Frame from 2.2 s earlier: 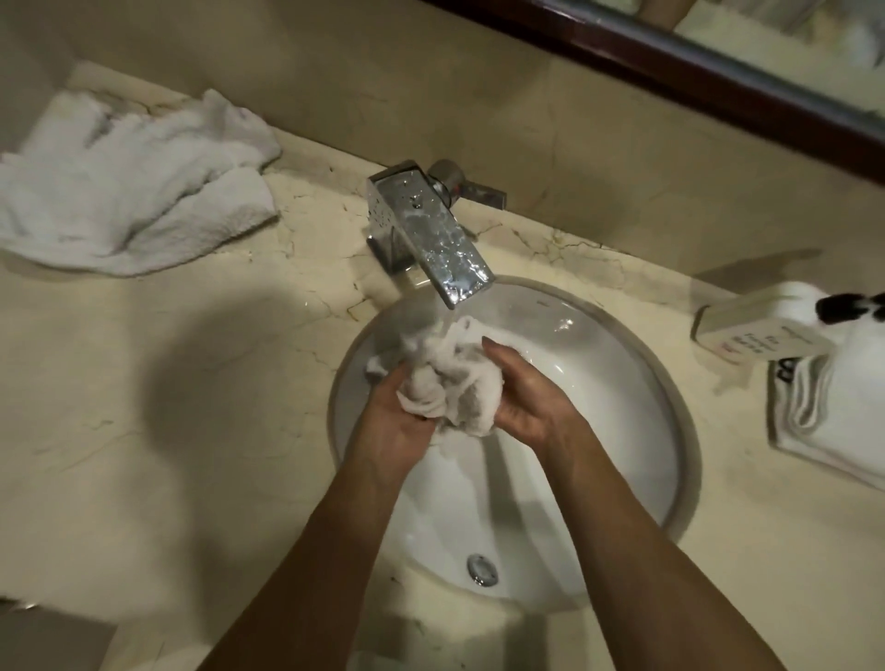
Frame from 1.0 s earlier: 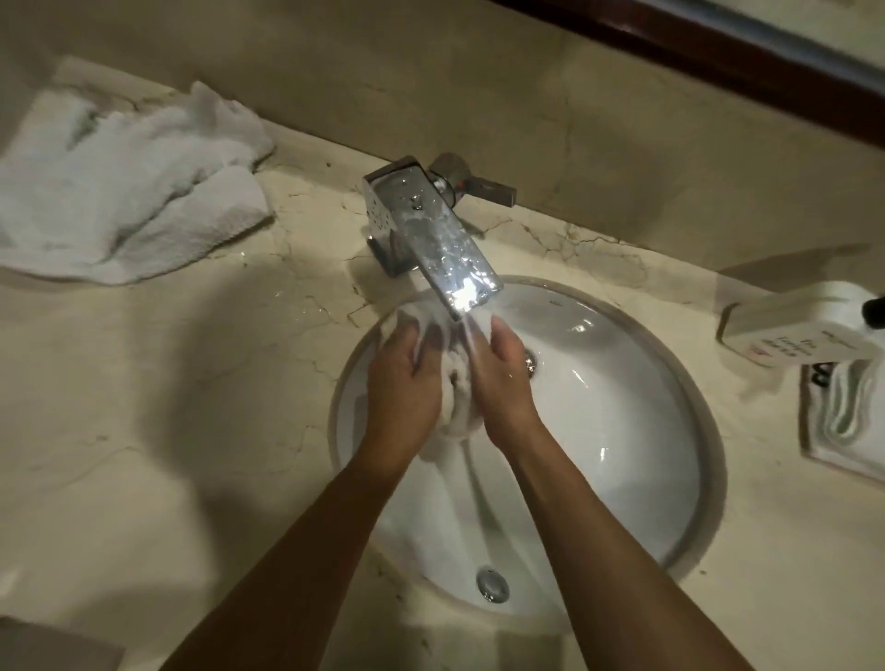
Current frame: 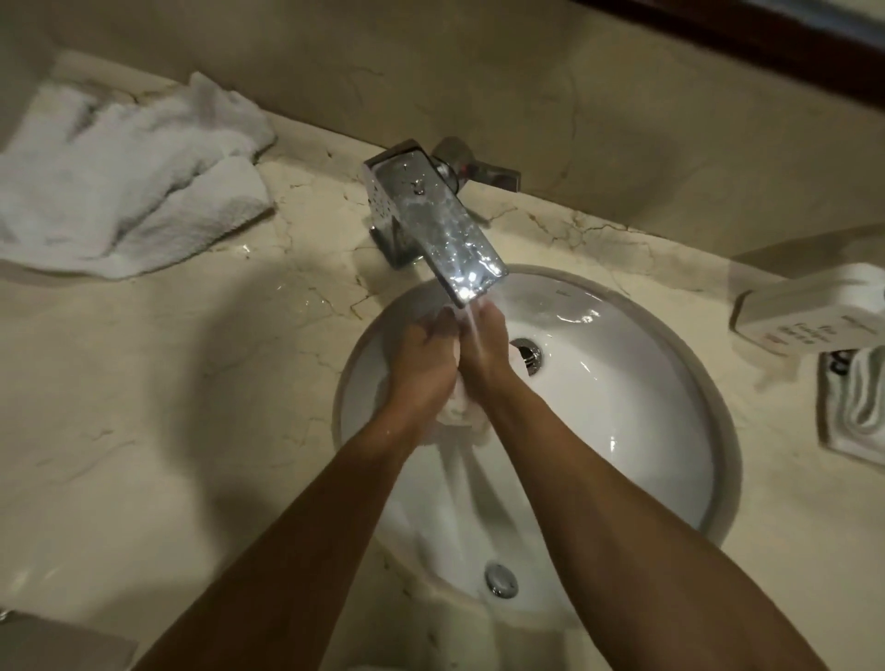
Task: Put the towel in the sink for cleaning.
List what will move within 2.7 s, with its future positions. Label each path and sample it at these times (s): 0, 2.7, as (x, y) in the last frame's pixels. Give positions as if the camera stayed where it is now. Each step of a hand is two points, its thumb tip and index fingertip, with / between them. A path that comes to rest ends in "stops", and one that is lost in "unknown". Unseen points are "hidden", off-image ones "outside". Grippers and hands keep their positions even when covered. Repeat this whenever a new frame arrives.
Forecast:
wet white hand towel: (459, 397) (474, 372)
left hand: (440, 311)/(460, 316) (466, 332)/(462, 333)
right hand: (454, 296)/(442, 314) (491, 306)/(461, 317)

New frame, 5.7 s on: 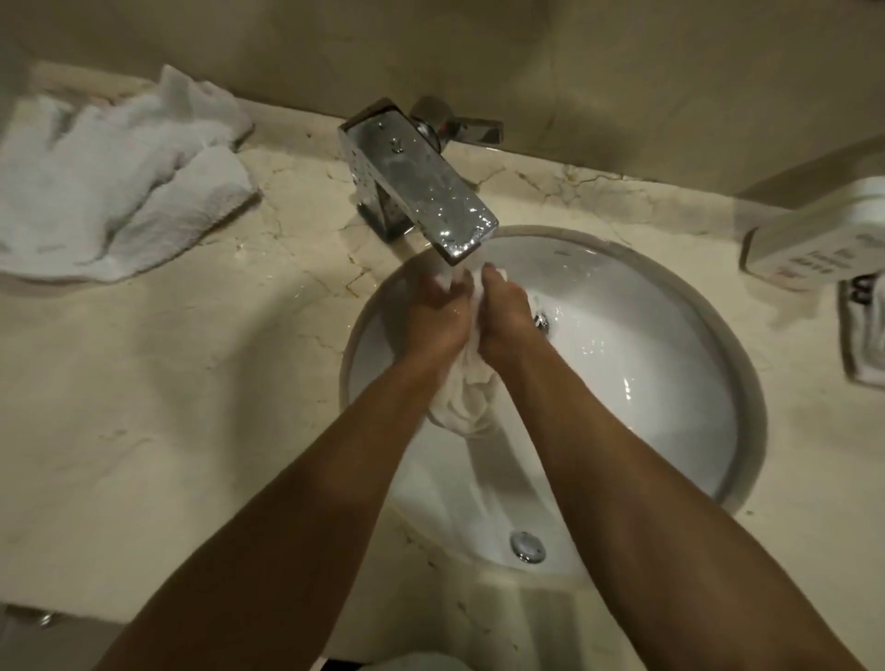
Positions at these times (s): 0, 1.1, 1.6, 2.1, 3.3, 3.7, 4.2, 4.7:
wet white hand towel: (466, 376) (466, 336) (464, 353) (463, 371) (469, 339) (454, 378) (469, 382) (442, 385)
left hand: (454, 284)/(448, 283) (444, 321)/(446, 322) unknown
right hand: (477, 267)/(453, 280) (463, 327)/(452, 332) unknown

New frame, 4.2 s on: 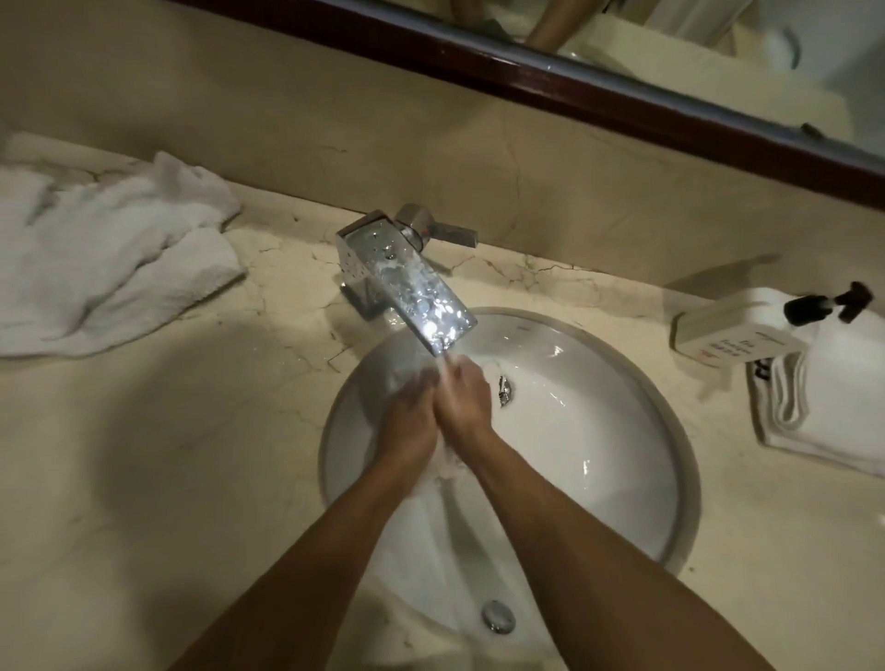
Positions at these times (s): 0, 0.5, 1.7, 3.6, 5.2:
wet white hand towel: (441, 451) (417, 456) (421, 448) (455, 407) (442, 456)
right hand: (433, 355)/(424, 375) (417, 359)/(402, 374) (421, 353)/(414, 372) (520, 355)/(486, 360) (447, 345)/(429, 369)

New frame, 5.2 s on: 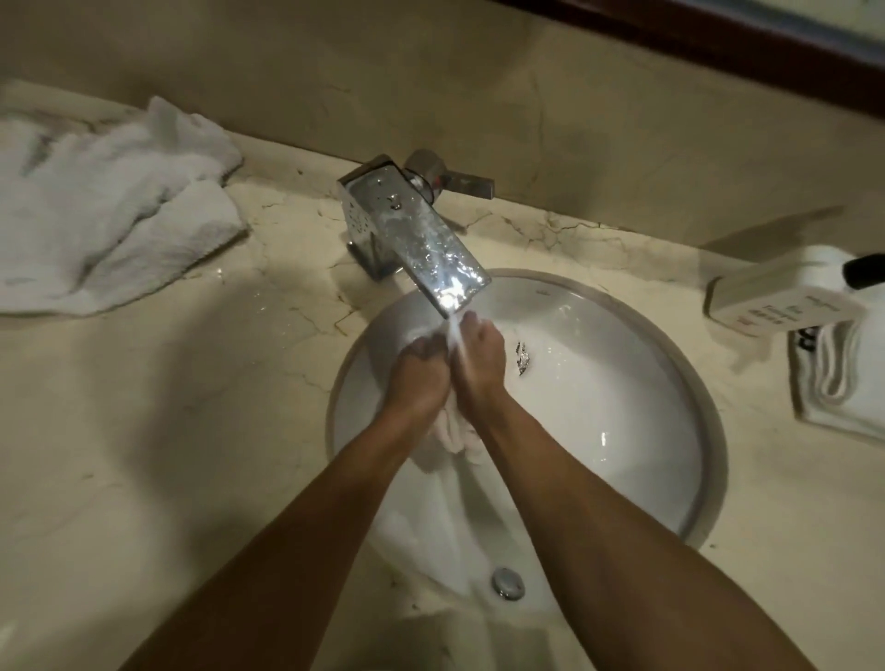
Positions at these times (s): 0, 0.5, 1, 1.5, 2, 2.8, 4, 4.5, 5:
wet white hand towel: (454, 423) (449, 420) (454, 445) (509, 451) (636, 472) (513, 457) (534, 460) (502, 431) (456, 380)
left hand: (442, 341)/(449, 341) (408, 426)/(428, 416) (418, 393)/(443, 421) (488, 345)/(517, 359) (445, 348)/(449, 344) (521, 450)/(536, 433) (399, 356)/(443, 351) (441, 302)/(446, 304) (443, 328)/(461, 341)
right hand: (460, 309)/(441, 335) (439, 423)/(410, 441) (413, 408)/(422, 429) (484, 447)/(464, 440) (803, 658)/(717, 540) (509, 408)/(483, 451) (602, 540)/(584, 479) (556, 504)/(547, 463) (434, 347)/(414, 369)

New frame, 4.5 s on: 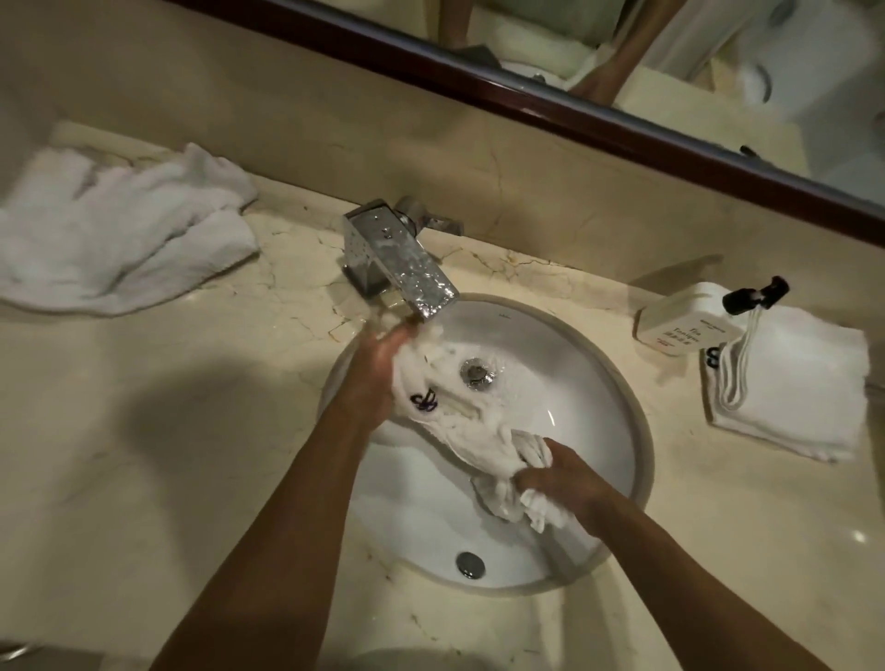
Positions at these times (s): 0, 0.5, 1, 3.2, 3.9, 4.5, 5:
wet white hand towel: (467, 423) (431, 376) (424, 379) (476, 428) (417, 370) (505, 410) (452, 399)
left hand: (420, 312)/(424, 317) (421, 333)/(435, 344) (419, 317)/(420, 325) (432, 329)/(432, 338) (394, 324)/(435, 338) (403, 351)/(441, 348) (430, 352)/(435, 354)
right hand: (512, 488)/(506, 457) (412, 351)/(396, 365) (413, 340)/(406, 344) (505, 468)/(494, 460) (379, 335)/(388, 342) (528, 412)/(506, 396) (445, 358)/(447, 365)

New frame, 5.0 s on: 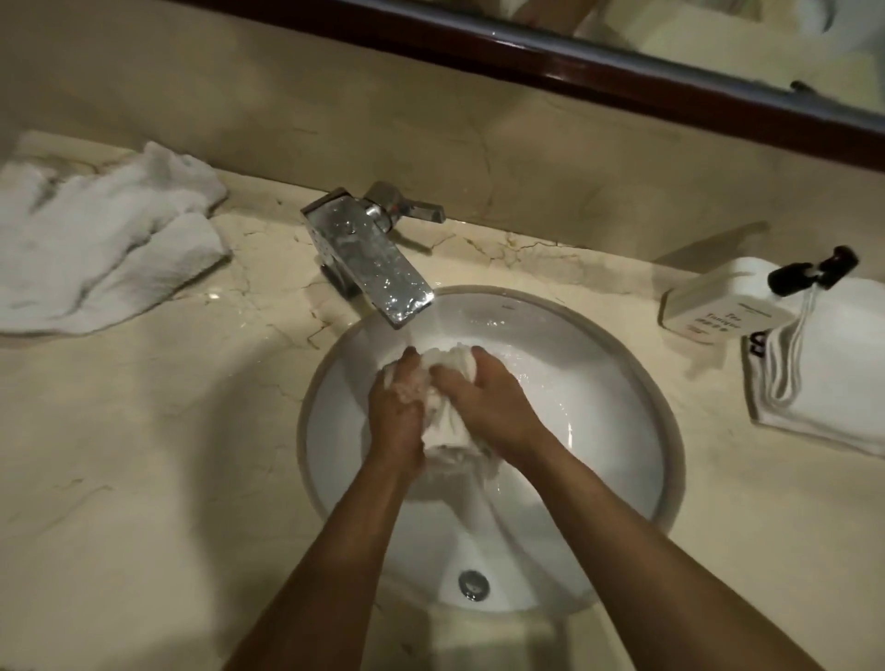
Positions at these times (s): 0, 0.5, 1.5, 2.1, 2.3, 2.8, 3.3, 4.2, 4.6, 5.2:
wet white hand towel: (445, 408) (418, 406) (466, 424) (412, 378) (406, 396) (389, 360) (421, 403) (525, 455) (553, 486) (523, 519)
chrome faucet lever: (420, 210) (420, 210) (420, 210) (420, 210) (420, 210) (420, 210) (420, 210) (405, 217) (409, 228) (409, 228)
left hand: (420, 356)/(427, 357) (397, 355)/(402, 356) (421, 334)/(461, 350) (384, 309)/(411, 341) (365, 321)/(373, 337) (367, 326)/(400, 335) (417, 361)/(405, 374) (481, 267)/(451, 228) (443, 422)/(457, 410) (399, 401)/(473, 389)
right hand: (433, 363)/(438, 370) (402, 352)/(404, 361) (467, 393)/(451, 415) (378, 307)/(375, 327) (354, 319)/(350, 336) (370, 323)/(370, 327) (397, 357)/(388, 382) (500, 414)/(495, 415) (534, 432)/(519, 442) (569, 625)/(547, 642)

